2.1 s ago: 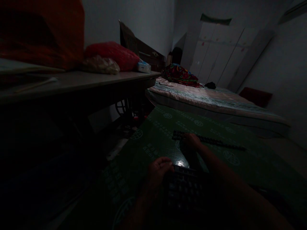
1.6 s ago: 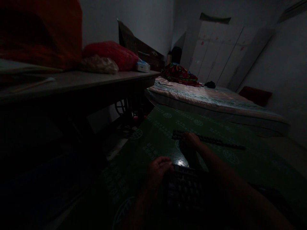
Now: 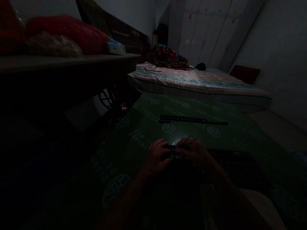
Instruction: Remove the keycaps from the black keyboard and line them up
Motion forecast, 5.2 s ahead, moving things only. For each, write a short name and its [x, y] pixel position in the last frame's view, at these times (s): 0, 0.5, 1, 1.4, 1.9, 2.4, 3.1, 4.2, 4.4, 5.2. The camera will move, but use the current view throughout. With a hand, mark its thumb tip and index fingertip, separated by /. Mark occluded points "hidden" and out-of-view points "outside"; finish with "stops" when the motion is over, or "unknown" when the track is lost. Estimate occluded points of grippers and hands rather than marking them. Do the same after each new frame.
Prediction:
wire keycap puller: [176, 142] [173, 142] [173, 142] [175, 140] [173, 140] [173, 139] [177, 137] [185, 139] hidden hidden
left hand: [170, 160]/[172, 154] [170, 159]/[175, 156] [169, 160]/[174, 152] [170, 161]/[175, 154] [170, 157]/[174, 148] [169, 159]/[175, 153] [168, 159]/[174, 153] [166, 152]/[171, 150] [167, 152]/[171, 150] [161, 146]/[158, 144]
right hand: [177, 151]/[176, 152] [171, 153]/[170, 156] [169, 153]/[166, 156] [170, 152]/[171, 154] [166, 149]/[168, 150] [166, 152]/[164, 151] [169, 147]/[168, 152] [171, 146]/[170, 148] [170, 149]/[167, 150] [164, 148]/[159, 145]

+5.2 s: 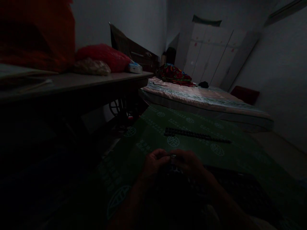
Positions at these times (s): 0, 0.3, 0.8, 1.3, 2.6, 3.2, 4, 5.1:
wire keycap puller: hidden hidden hidden hidden hidden [198, 157] [192, 153] [193, 152]
black keycap: [173, 157] [172, 155] [178, 136] stops
left hand: [170, 158]/[166, 156] [169, 157]/[165, 154] [165, 153]/[163, 153] [165, 153]/[164, 154] [166, 154]/[164, 154] [175, 166]/[177, 162] [183, 176]/[187, 169] [180, 171]/[183, 169]
right hand: [173, 160]/[167, 158] [171, 158]/[168, 158] [179, 138]/[177, 137] [178, 137]/[177, 136] [179, 134]/[178, 135] [196, 147]/[193, 153] [185, 167]/[184, 168] [182, 160]/[182, 166]

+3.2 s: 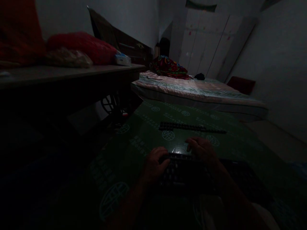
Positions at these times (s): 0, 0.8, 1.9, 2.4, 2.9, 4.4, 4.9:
wire keycap puller: [191, 149] [185, 146] [186, 145] [183, 142] [184, 142] [192, 143] [186, 146]
left hand: [168, 160]/[170, 156] [176, 169]/[181, 162] [174, 164]/[177, 162] [174, 167]/[178, 165] [175, 166]/[177, 165] [175, 161]/[175, 157] [169, 155]/[165, 153]
right hand: [188, 140]/[187, 146] [178, 160]/[177, 162] [175, 154]/[175, 160] [176, 151]/[177, 158] [177, 149]/[178, 156] [179, 149]/[176, 153] [179, 150]/[177, 154]

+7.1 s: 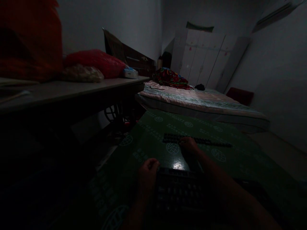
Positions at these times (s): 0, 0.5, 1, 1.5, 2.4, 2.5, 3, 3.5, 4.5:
wire keycap puller: hidden hidden hidden hidden hidden hidden [208, 166] [208, 163] [195, 165]
left hand: [158, 162]/[158, 162] [159, 162]/[158, 162] [159, 162]/[158, 163] [159, 163]/[158, 163] [159, 162]/[158, 162] [160, 162]/[159, 162] [162, 162]/[160, 162] [173, 170]/[173, 168] [191, 185]/[196, 180]
right hand: [181, 144]/[179, 143] [181, 144]/[179, 142] [180, 144]/[179, 141] [180, 144]/[179, 140] [186, 138]/[184, 141] [194, 134]/[190, 139] [214, 154]/[206, 162] [198, 177]/[197, 176] [190, 181]/[187, 182]

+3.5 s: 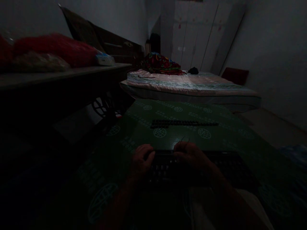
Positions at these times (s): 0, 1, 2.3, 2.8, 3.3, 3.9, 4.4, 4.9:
wire keycap puller: [184, 142] [174, 146] [175, 141] [176, 140] [177, 138] [180, 138] [184, 138] [185, 137]
left hand: [153, 153]/[154, 151] [171, 163]/[176, 158] [167, 164]/[173, 162] [168, 162]/[173, 156] [170, 163]/[175, 157] [166, 161]/[172, 158] [167, 158]/[170, 156] [165, 154]/[164, 150]
right hand: [175, 155]/[174, 155] [168, 159]/[166, 161] [168, 149]/[169, 154] [169, 146]/[171, 153] [172, 143]/[173, 151] [171, 145]/[171, 152] [173, 144]/[170, 150] [177, 143]/[176, 150]

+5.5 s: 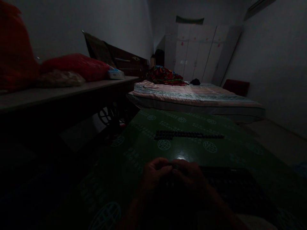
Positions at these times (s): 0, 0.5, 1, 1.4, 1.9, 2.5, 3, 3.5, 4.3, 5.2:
wire keycap puller: hidden hidden hidden hidden hidden hidden hidden [197, 145] [193, 160] [185, 162]
black keycap: [173, 165] [175, 162] [176, 141] stops
left hand: [171, 168]/[168, 164] [168, 164]/[166, 162] [158, 158]/[157, 158] [158, 158]/[157, 159] [158, 159]/[158, 160] [158, 159]/[158, 160] [159, 159]/[159, 160] [162, 160]/[163, 160] [180, 179]/[183, 175] [181, 178]/[185, 173]
right hand: [174, 172]/[169, 169] [175, 164]/[171, 163] [178, 141]/[176, 141] [177, 140]/[174, 140] [177, 140]/[175, 139] [177, 140]/[175, 138] [176, 140]/[175, 138] [195, 133]/[191, 139] [189, 172]/[188, 172] [183, 175]/[179, 176]

